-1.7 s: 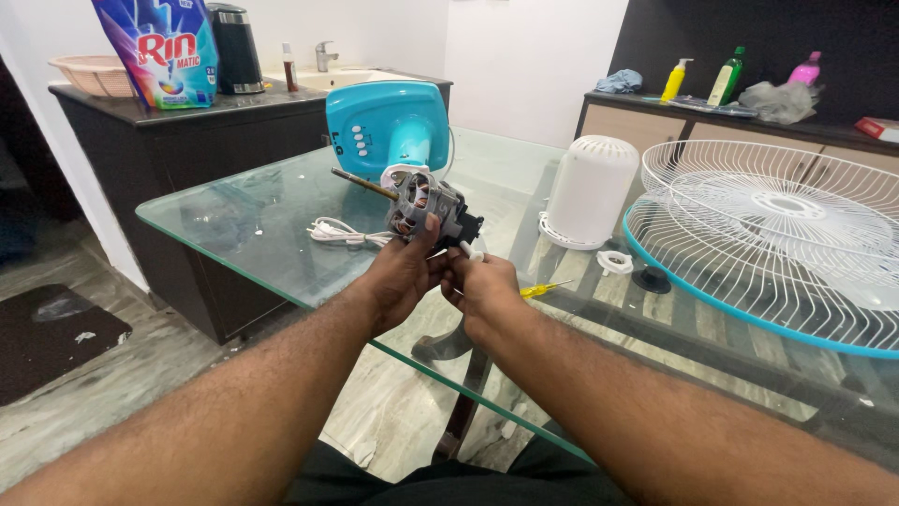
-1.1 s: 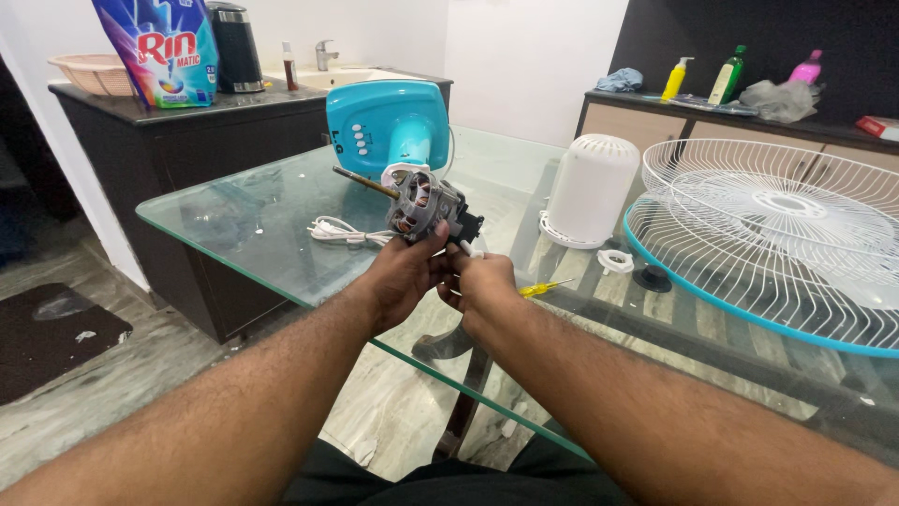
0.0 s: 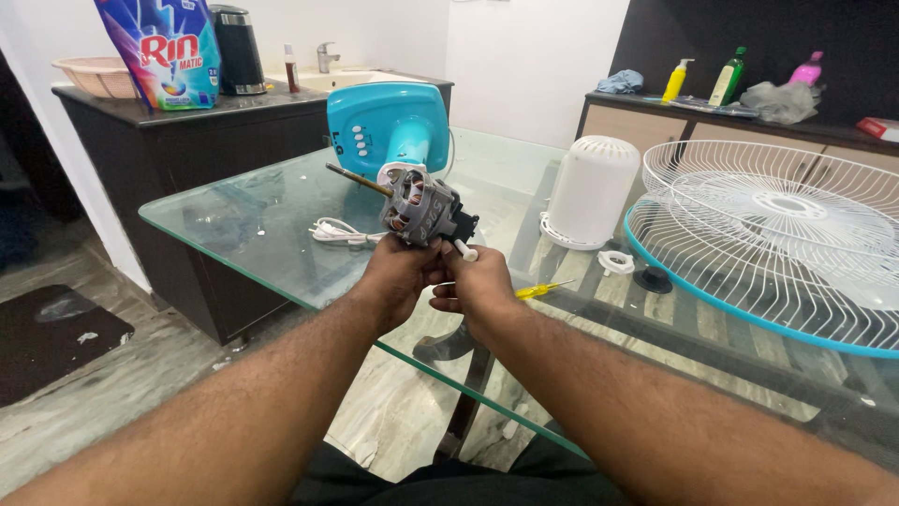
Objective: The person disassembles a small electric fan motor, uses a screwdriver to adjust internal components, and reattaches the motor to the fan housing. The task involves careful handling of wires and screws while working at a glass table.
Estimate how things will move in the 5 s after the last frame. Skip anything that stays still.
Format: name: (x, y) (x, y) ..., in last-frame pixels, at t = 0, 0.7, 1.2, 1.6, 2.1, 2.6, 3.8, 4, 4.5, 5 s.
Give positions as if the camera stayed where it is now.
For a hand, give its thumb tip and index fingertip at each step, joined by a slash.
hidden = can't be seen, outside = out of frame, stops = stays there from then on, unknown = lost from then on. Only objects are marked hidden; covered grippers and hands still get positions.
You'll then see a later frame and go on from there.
yellow screwdriver: (537, 290) (537, 290) (537, 290) (537, 290) (537, 290) (537, 290) (501, 295) (486, 315) (463, 292) (464, 296)
right hand: (444, 244)/(437, 261) (445, 243)/(440, 264) (448, 246)/(444, 266) (448, 248)/(442, 266) (446, 250)/(443, 269) (444, 263)/(439, 268) (493, 307)/(500, 290) (480, 312)/(474, 304) (469, 282)/(451, 278) (472, 289)/(450, 286)

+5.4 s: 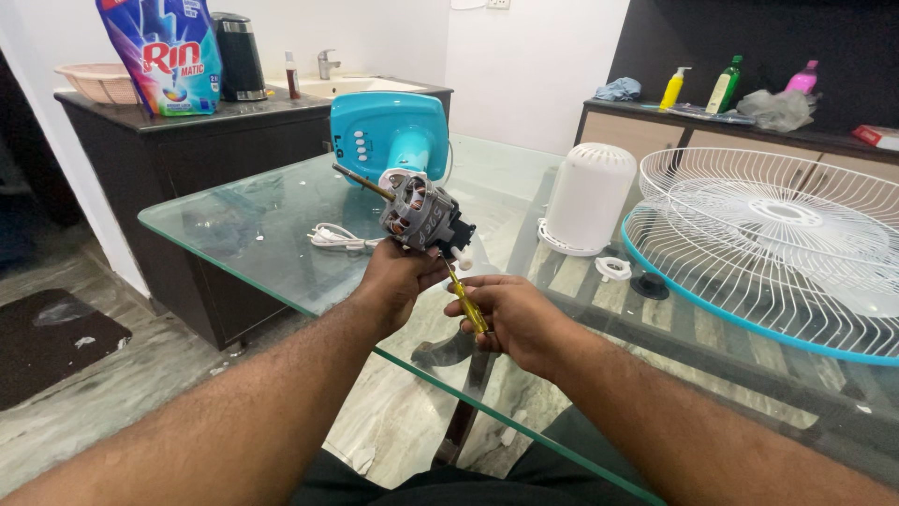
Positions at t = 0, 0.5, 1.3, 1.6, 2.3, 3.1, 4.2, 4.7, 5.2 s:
right hand: (473, 291)/(450, 290) (470, 283)/(453, 299) (461, 280)/(447, 300) (453, 289)/(455, 296) (457, 287)/(458, 299) (466, 281)/(455, 298) (462, 281)/(450, 301) (451, 290)/(447, 304) (457, 282)/(441, 307)

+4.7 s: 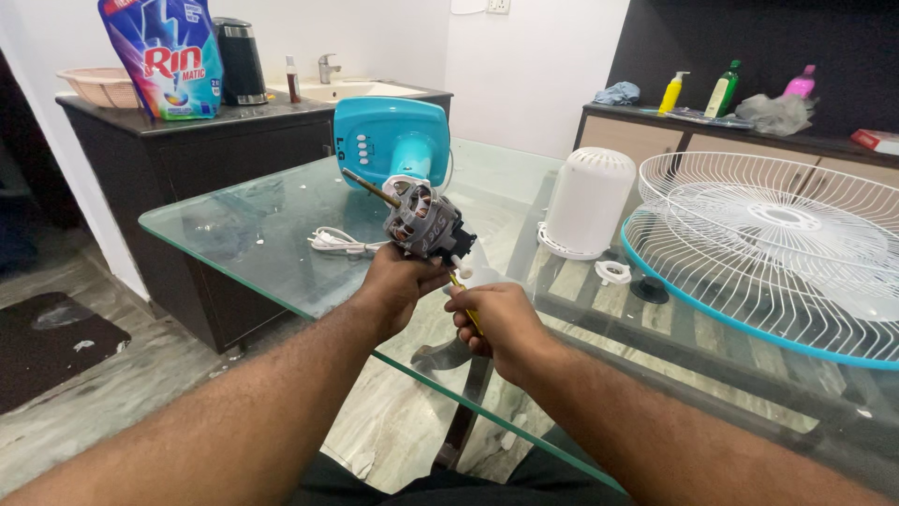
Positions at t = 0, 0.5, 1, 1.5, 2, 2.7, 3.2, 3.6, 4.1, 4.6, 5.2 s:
yellow screwdriver: (465, 301) (462, 304) (458, 295) (462, 297) (456, 290) (462, 277) (465, 284) stops
left hand: (436, 262)/(436, 245) (435, 260)/(436, 245) (435, 259)/(432, 245) (435, 259)/(435, 245) (434, 258)/(435, 245) (447, 264)/(445, 248) (427, 223)/(442, 225) (423, 222)/(443, 229) (415, 216)/(444, 233) (407, 215)/(407, 223) (411, 213)/(421, 224)
right hand: (452, 296)/(448, 309) (458, 287)/(442, 313) (450, 294)/(444, 314) (458, 286)/(451, 304) (465, 284)/(445, 297) (461, 278)/(465, 303) (465, 285)/(467, 314) (468, 281)/(465, 318) (454, 287)/(464, 305) (454, 291)/(467, 307) (453, 291)/(463, 299)

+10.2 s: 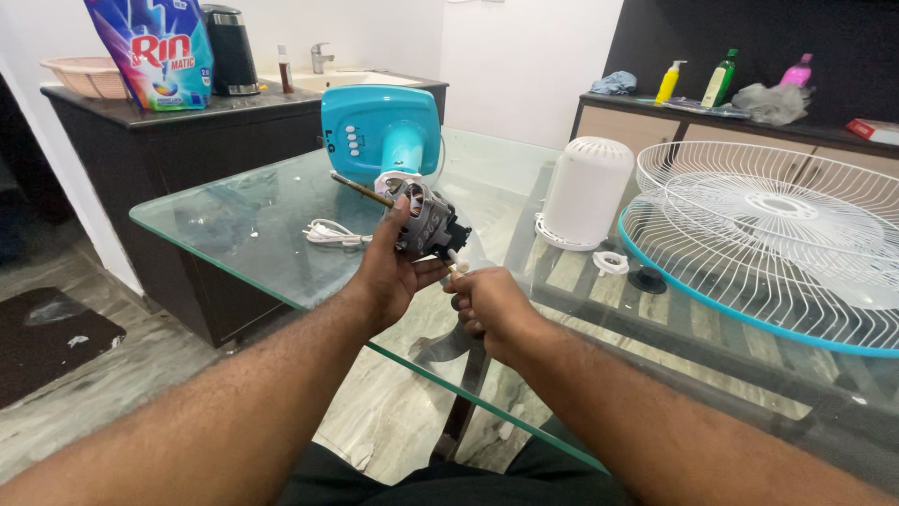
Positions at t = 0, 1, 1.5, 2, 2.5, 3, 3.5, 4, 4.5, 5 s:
teal table fan with exposed motor: (400, 177) (398, 180) (405, 180) (433, 181) (427, 181) (414, 182) (404, 182) (417, 186) (424, 181) (418, 185)
yellow screwdriver: (454, 274) (530, 273) (548, 278) (545, 278) (549, 278) (569, 293) stops
left hand: (400, 199)/(434, 215) (409, 210)/(427, 220) (409, 217)/(428, 226) (411, 211)/(441, 227) (391, 210)/(427, 230) (357, 210)/(403, 229) (333, 212)/(391, 225) (356, 210)/(401, 232) (367, 208)/(392, 233) (382, 217)/(391, 239)
right hand: (454, 274)/(449, 289) (528, 285)/(531, 267) (548, 286)/(549, 275) (545, 285)/(546, 275) (560, 287)/(547, 275) (502, 265)/(502, 252) (430, 205)/(427, 247) (439, 224)/(443, 246) (443, 227)/(441, 242) (437, 233)/(435, 245)

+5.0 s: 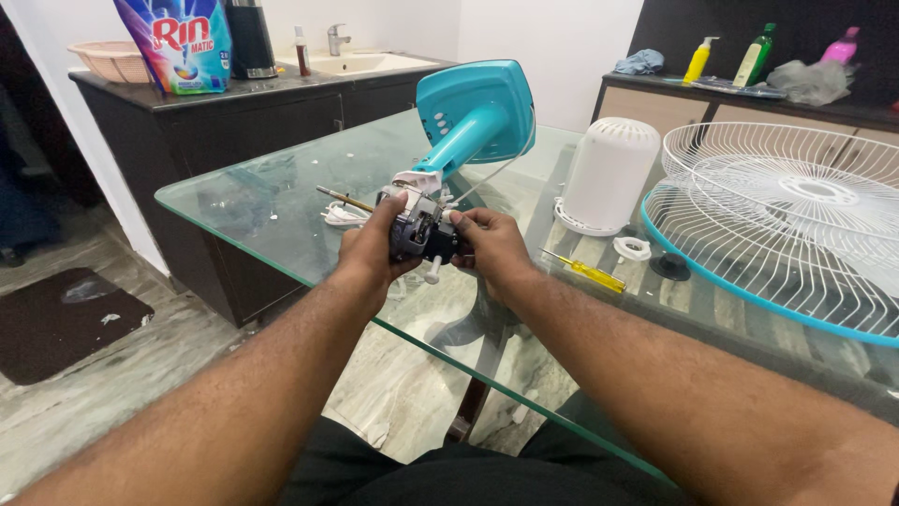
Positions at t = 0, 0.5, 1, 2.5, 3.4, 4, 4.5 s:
teal table fan with exposed motor: (435, 166) (437, 166) (441, 167) (391, 170) (446, 160) (436, 157) (438, 161)
bundled white power cord: (344, 215) (344, 215) (344, 215) (344, 215) (344, 215) (384, 228) (439, 228)
left hand: (399, 199)/(408, 221) (401, 200)/(404, 225) (396, 197)/(396, 219) (405, 198)/(364, 220) (454, 196)/(450, 212) (393, 233)/(368, 213) (444, 247)/(444, 225)
right hand: (455, 216)/(452, 228) (456, 206)/(455, 229) (455, 218)/(449, 236) (400, 293)/(417, 198) (459, 243)/(503, 194) (508, 207)/(510, 196) (516, 209)/(509, 200)

